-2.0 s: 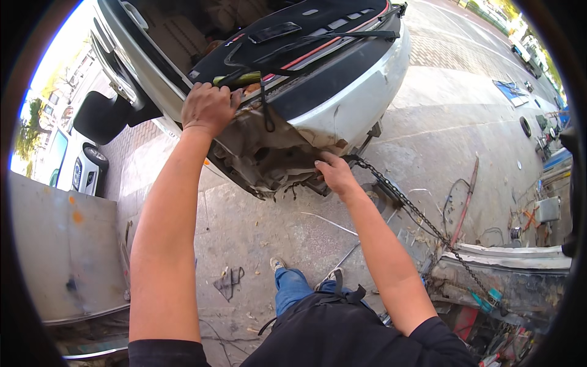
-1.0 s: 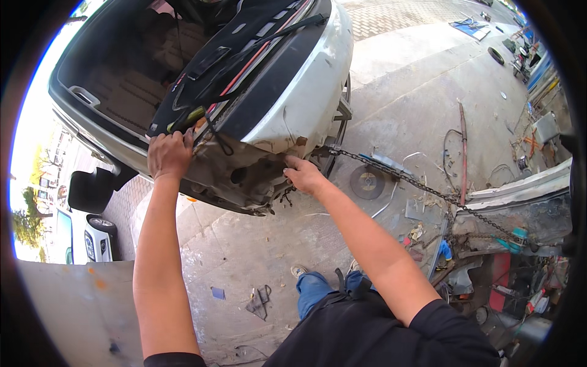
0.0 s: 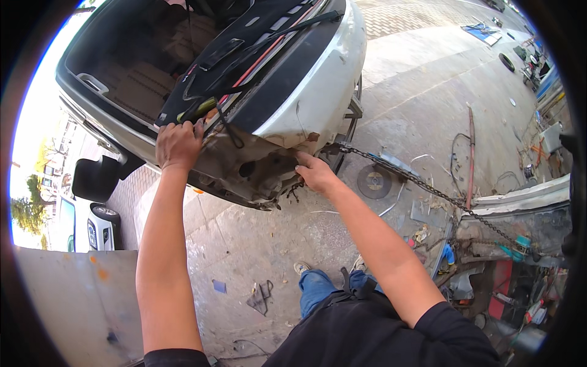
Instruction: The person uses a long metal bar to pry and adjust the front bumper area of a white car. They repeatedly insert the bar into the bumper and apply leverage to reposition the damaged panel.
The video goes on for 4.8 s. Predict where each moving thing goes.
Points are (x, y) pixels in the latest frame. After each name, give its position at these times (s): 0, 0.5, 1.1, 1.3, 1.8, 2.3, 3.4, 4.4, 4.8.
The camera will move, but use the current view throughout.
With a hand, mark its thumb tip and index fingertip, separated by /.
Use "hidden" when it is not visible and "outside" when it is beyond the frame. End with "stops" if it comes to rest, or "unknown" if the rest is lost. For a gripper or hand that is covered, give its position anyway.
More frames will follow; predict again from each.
left hand: (199, 123)/(189, 134) (200, 122)/(189, 134) (200, 122)/(190, 134) (200, 122)/(190, 133) (200, 122)/(191, 134) (200, 122)/(190, 133) (224, 136)/(217, 137) (286, 147)/(278, 143) (294, 151)/(287, 144)
right hand: (297, 168)/(294, 152) (300, 172)/(295, 153) (300, 177)/(299, 153) (301, 177)/(300, 156) (301, 178)/(300, 154) (301, 179)/(301, 156) (408, 297)/(405, 295) (395, 325)/(393, 323) (397, 324)/(395, 323)

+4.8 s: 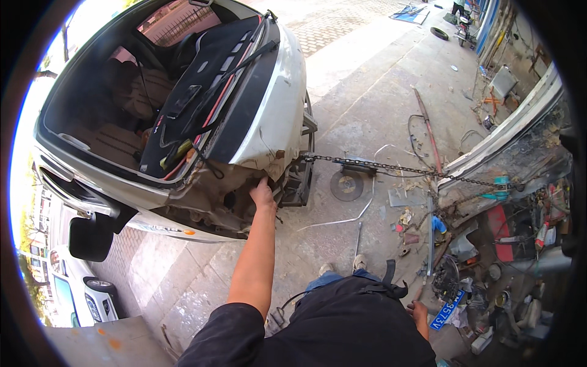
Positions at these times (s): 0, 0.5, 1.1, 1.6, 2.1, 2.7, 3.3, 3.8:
left hand: (266, 173)/(258, 170) (261, 170)/(265, 164) (254, 167)/(259, 158) (251, 164)/(256, 155) (249, 164)/(252, 155) (242, 166)/(246, 161) (245, 170)/(251, 165) (245, 171)/(252, 162)
right hand: (414, 300)/(412, 300) (412, 306)/(409, 306) (404, 320)/(402, 319) (395, 329)/(392, 329) (397, 329)/(394, 329) (398, 329)/(395, 329) (394, 329)/(391, 328) (397, 324)/(394, 323)

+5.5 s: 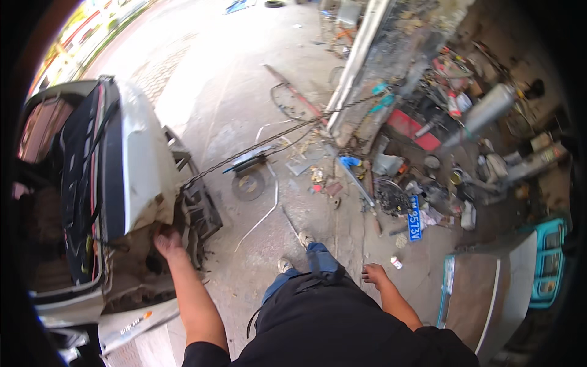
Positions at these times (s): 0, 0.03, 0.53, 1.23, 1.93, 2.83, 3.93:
left hand: (157, 225)/(156, 221) (156, 225)/(155, 221) (151, 219)/(151, 215) (145, 221)/(148, 214) (142, 228)/(143, 225) (151, 231)/(151, 224) (77, 262)/(74, 271)
right hand: (364, 266)/(362, 267) (364, 266)/(362, 268) (364, 272)/(361, 274) (375, 277)/(371, 279) (376, 274)/(373, 275) (377, 275)/(375, 272) (370, 237)/(368, 238)

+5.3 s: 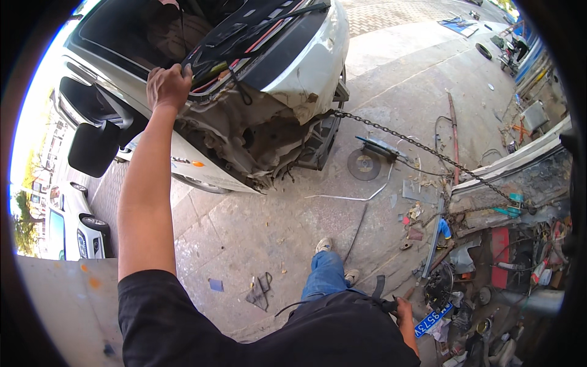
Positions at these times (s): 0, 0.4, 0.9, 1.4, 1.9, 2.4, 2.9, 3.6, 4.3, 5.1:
left hand: (188, 66)/(178, 73) (187, 65)/(177, 74) (188, 65)/(177, 74) (194, 66)/(182, 70) (271, 252)/(269, 250) outside (396, 335)/(398, 335) outside outside outside
right hand: (398, 297)/(396, 297) (397, 297)/(394, 297) (396, 296)/(394, 295) (398, 292)/(396, 292) (398, 264)/(397, 262) (329, 191)/(333, 192) (292, 286)/(294, 282) (260, 324)/(263, 319) (197, 350)/(200, 348) outside/(200, 366)

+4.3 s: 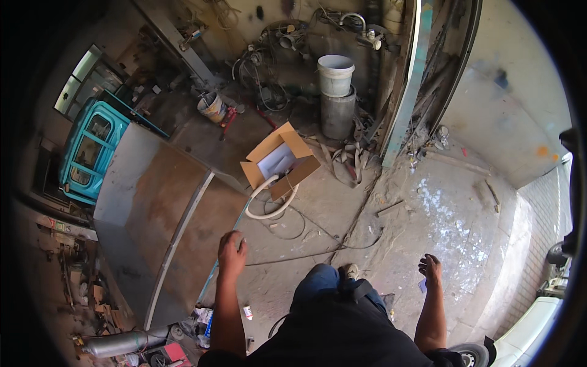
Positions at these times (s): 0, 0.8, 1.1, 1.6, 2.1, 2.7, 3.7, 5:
long slotted metal pry bar: hidden (205, 100) (205, 100) (205, 100) (205, 100) (205, 100) (205, 100) (191, 89)
left hand: (243, 242)/(238, 235) (201, 175)/(191, 185) (200, 189)/(194, 196) (195, 201)/(192, 208) (200, 209)/(202, 221) (218, 217)/(222, 240) (144, 151)/(140, 163) (148, 149)/(143, 156)
right hand: (427, 256)/(424, 255) (416, 205)/(415, 208) (391, 159)/(391, 164) (350, 102)/(352, 107) (321, 79)/(322, 83) (261, 69)/(266, 73) (211, 88)/(213, 90) (191, 89)/(191, 89)

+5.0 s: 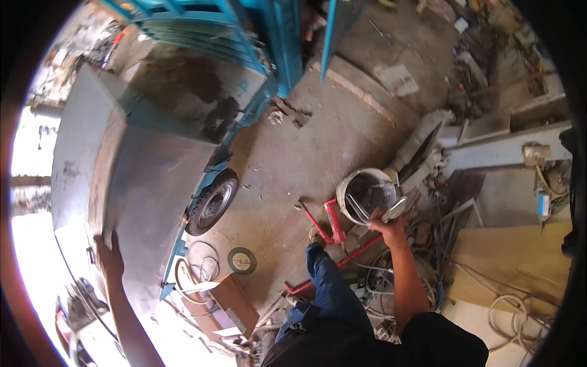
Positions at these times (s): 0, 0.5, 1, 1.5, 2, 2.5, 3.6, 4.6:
long slotted metal pry bar: (374, 218) outside outside outside outside outside (121, 351) (88, 312)
left hand: (112, 232)/(100, 233) outside outside outside outside outside (112, 356)/(115, 354) (88, 309)/(90, 308)
right hand: (369, 224)/(372, 222) (265, 360)/(257, 351) outside outside outside outside (133, 351)/(134, 346) (83, 318)/(81, 311)

